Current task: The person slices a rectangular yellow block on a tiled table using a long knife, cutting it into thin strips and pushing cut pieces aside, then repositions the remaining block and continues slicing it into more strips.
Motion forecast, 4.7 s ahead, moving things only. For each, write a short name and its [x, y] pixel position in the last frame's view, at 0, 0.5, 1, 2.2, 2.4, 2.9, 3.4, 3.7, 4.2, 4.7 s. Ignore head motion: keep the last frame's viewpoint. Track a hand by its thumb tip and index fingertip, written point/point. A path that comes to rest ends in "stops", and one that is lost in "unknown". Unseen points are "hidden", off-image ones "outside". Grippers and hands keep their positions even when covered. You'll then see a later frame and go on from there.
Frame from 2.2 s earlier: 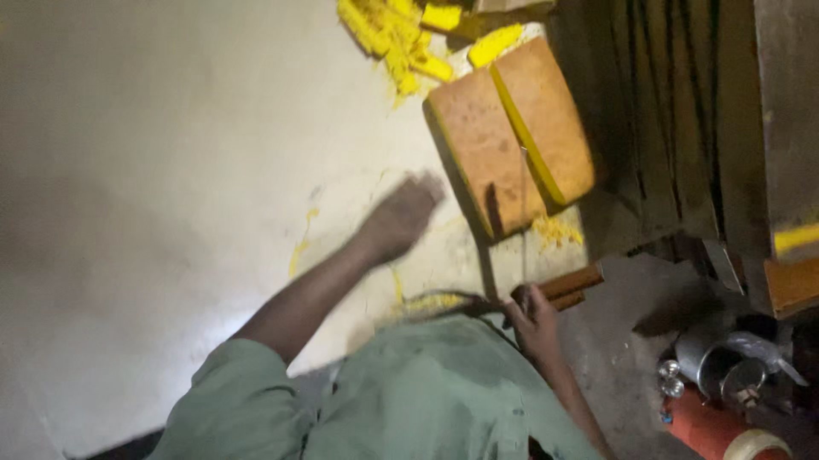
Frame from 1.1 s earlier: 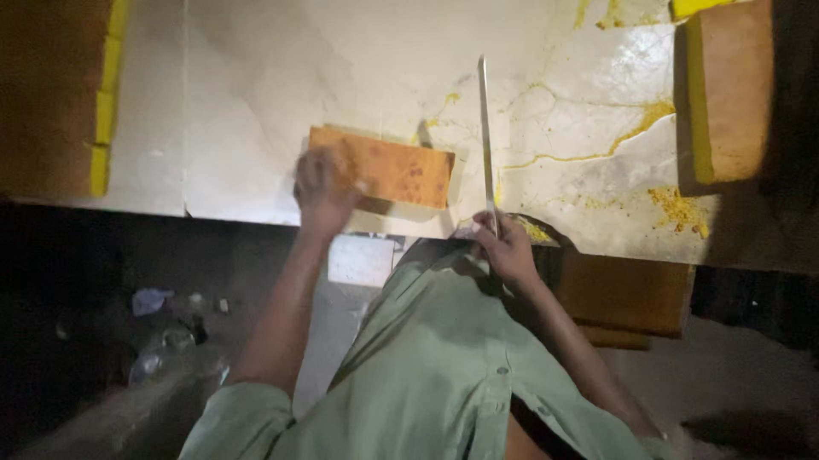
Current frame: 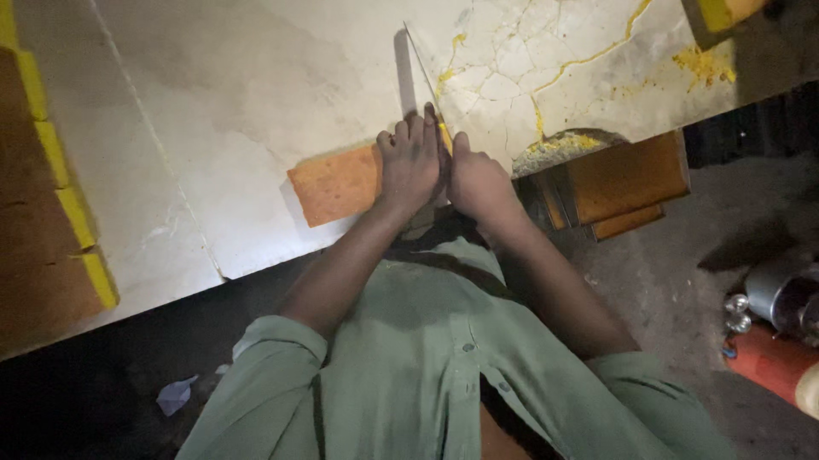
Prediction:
long knife: [431, 102] [451, 179] [495, 190] [449, 160] [463, 141] [460, 174] [445, 146] [451, 164] [455, 180] [424, 114]
yellow cake end slice: hidden hidden hidden [452, 138] [448, 130] outside stops
left hand: [441, 145]/[426, 104] [443, 158]/[426, 113] [457, 193]/[460, 172] [439, 150]/[423, 112] [447, 184]/[446, 156] [426, 151]/[410, 122] [436, 147]/[417, 113] [436, 153]/[414, 118] [432, 153]/[412, 116] [424, 145]/[404, 106]
right hand: [459, 171]/[465, 152] [472, 235]/[478, 219] [496, 250]/[506, 240] [474, 235]/[475, 207] [467, 223]/[480, 201] [488, 237]/[485, 215] [476, 224]/[478, 186] [478, 243]/[479, 203] [476, 254]/[470, 201] [451, 196]/[456, 156]

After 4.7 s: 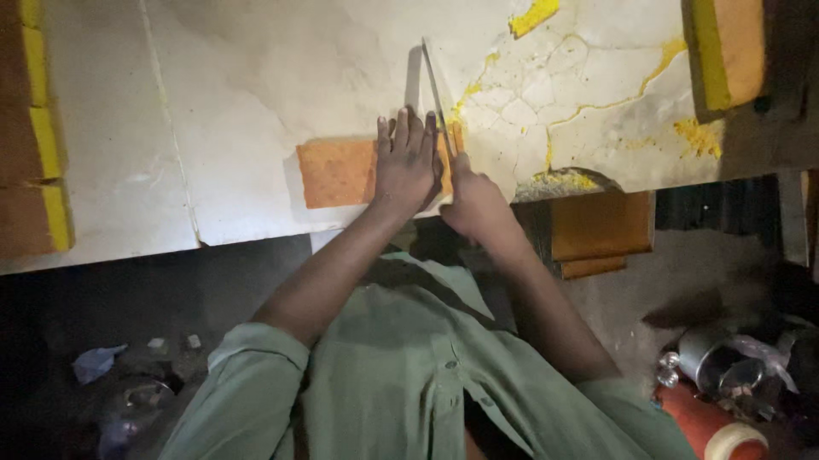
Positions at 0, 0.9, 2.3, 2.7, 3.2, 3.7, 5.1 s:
long knife: [443, 121] [438, 149] [428, 155] [430, 152] [439, 207] [421, 169] [432, 214]
left hand: [439, 152]/[429, 109] [433, 158]/[420, 118] [421, 159]/[408, 116] [419, 159]/[404, 115] [417, 164]/[402, 121] [410, 161]/[394, 117] [397, 164]/[384, 122]
right hand: [452, 207]/[464, 169] [447, 238]/[457, 193] [437, 236]/[447, 193] [436, 243]/[448, 203] [444, 294]/[453, 249] [426, 266]/[441, 207] [440, 283]/[458, 267]

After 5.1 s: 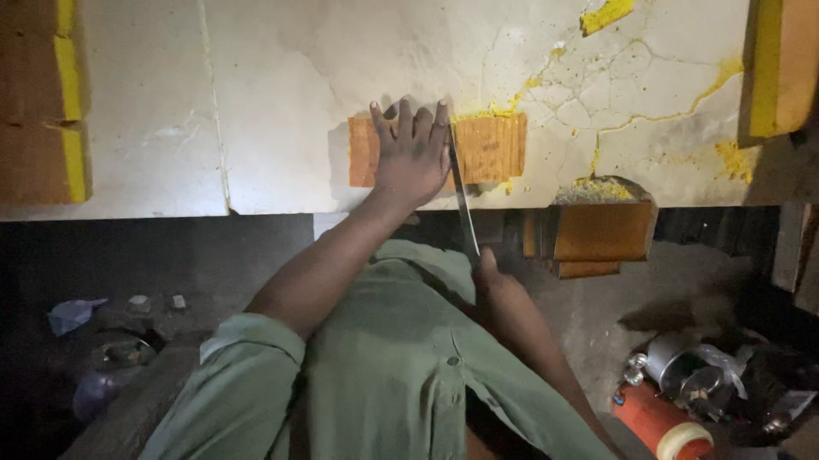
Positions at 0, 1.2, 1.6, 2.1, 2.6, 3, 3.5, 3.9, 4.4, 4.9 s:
long knife: [466, 204] [440, 130] [440, 133] [439, 187] [439, 198] [423, 111] [423, 163] [418, 136] [412, 105] [414, 155]
left hand: [445, 150]/[439, 103] [433, 145]/[424, 98] [431, 144]/[421, 96] [426, 148]/[417, 103] [420, 150]/[411, 103] [414, 137]/[405, 92] [412, 147]/[400, 100] [410, 145]/[401, 97] [402, 144]/[391, 95] [401, 148]/[389, 98]
right hand: [468, 275]/[485, 260] [440, 223]/[454, 182] [442, 222]/[457, 184] [443, 254]/[458, 237] [431, 287]/[453, 226] [416, 196]/[435, 153] [430, 244]/[441, 213] [417, 233]/[441, 175] [411, 197]/[425, 162] [418, 238]/[434, 207]

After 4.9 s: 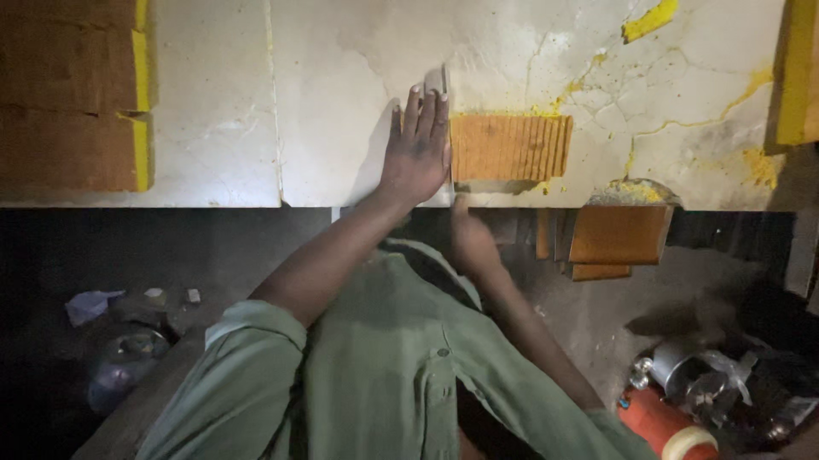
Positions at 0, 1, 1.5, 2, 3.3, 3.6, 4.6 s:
long knife: [450, 153] [444, 149] [436, 97] [436, 142] [427, 153] [433, 90] [435, 117]
left hand: [446, 147]/[438, 97] [434, 143]/[429, 95] [427, 141]/[424, 90] [427, 141]/[421, 91] [416, 143]/[411, 95] [404, 138]/[391, 91] [391, 128]/[380, 105]
right hand: [452, 235]/[468, 205] [447, 232]/[460, 200] [428, 189]/[442, 150] [435, 233]/[455, 192] [427, 236]/[441, 204] [415, 193]/[436, 163] [418, 210]/[438, 182]

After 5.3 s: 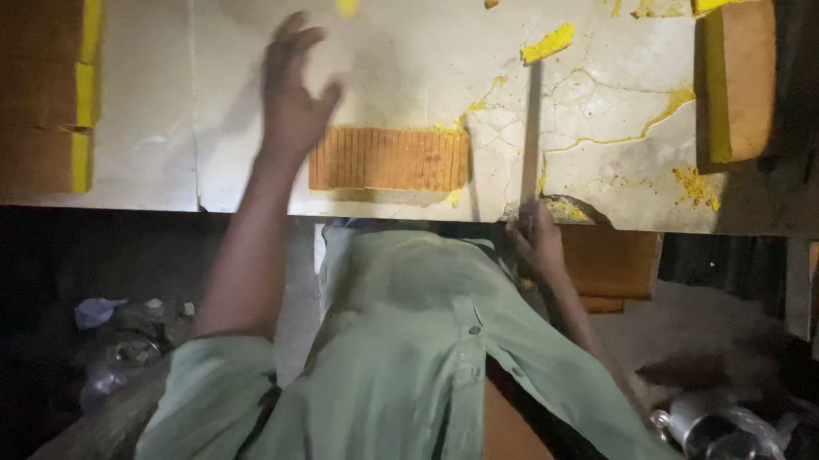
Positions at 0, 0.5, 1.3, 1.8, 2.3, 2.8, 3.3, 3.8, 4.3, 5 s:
long knife: [531, 160] [449, 85] [363, 11] [665, 45] [590, 247] [665, 277] [682, 254] [624, 230] [544, 226] [476, 142]
brown-topped yellow cake block: [389, 160] [373, 150] outside hidden hidden hidden hidden hidden hidden hidden
brown-topped yellow cake block: [740, 82] [740, 82] [740, 82] [740, 82] [740, 82] [735, 85] [676, 86] [426, 128] [433, 133] [399, 172]
left hand: [336, 86]/[320, 39] [342, 197]/[321, 147] [275, 40]/[259, 1] [368, 197]/[343, 157] [560, 178]/[586, 154] [762, 149]/[760, 136] [676, 112]/[705, 43] [420, 182]/[384, 155] [495, 170]/[495, 96] [472, 177]/[472, 136]
right hand: [508, 227]/[524, 211] [448, 157]/[458, 145] [389, 72]/[394, 55] [640, 130]/[645, 128] [595, 296]/[601, 297] [670, 317]/[678, 325] [679, 296]/[678, 309] [607, 280]/[617, 275] [530, 279]/[540, 265] [477, 206]/[490, 187]

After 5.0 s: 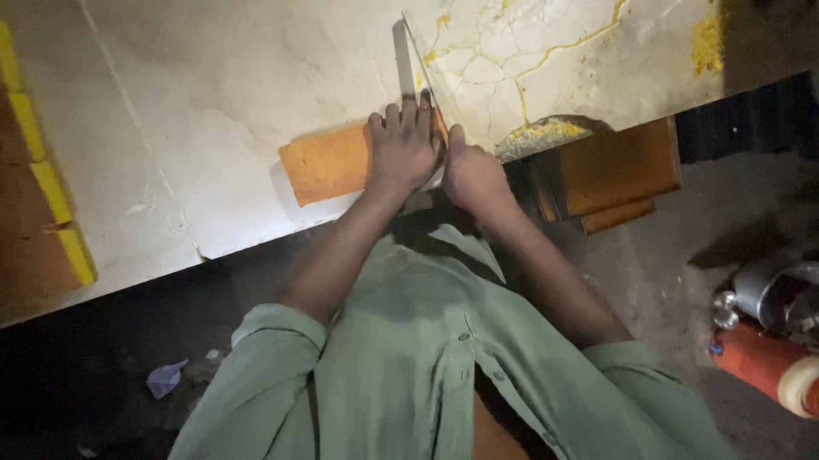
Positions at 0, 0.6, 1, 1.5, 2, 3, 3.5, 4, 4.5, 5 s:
long knife: [431, 96] [452, 120] [480, 189] [444, 141] [424, 90] [455, 181] [429, 147] [408, 93] [422, 133] [440, 185]
yellow cake end slice: hidden [444, 116] [464, 27] stops
left hand: [438, 134]/[421, 92] [438, 152]/[431, 128] [413, 117]/[406, 79] [432, 135]/[415, 90] [427, 129]/[409, 86] [423, 141]/[405, 102] [416, 139]/[397, 101] [410, 135]/[389, 95] [410, 138]/[390, 102] [408, 145]/[386, 107]
right hand: [455, 161]/[462, 136] [461, 200]/[471, 189] [505, 224]/[497, 253] [466, 208]/[468, 172] [449, 177]/[455, 133] [475, 264]/[478, 221] [446, 223]/[457, 193] [429, 181]/[437, 138] [449, 207]/[451, 178] [459, 270]/[462, 227]

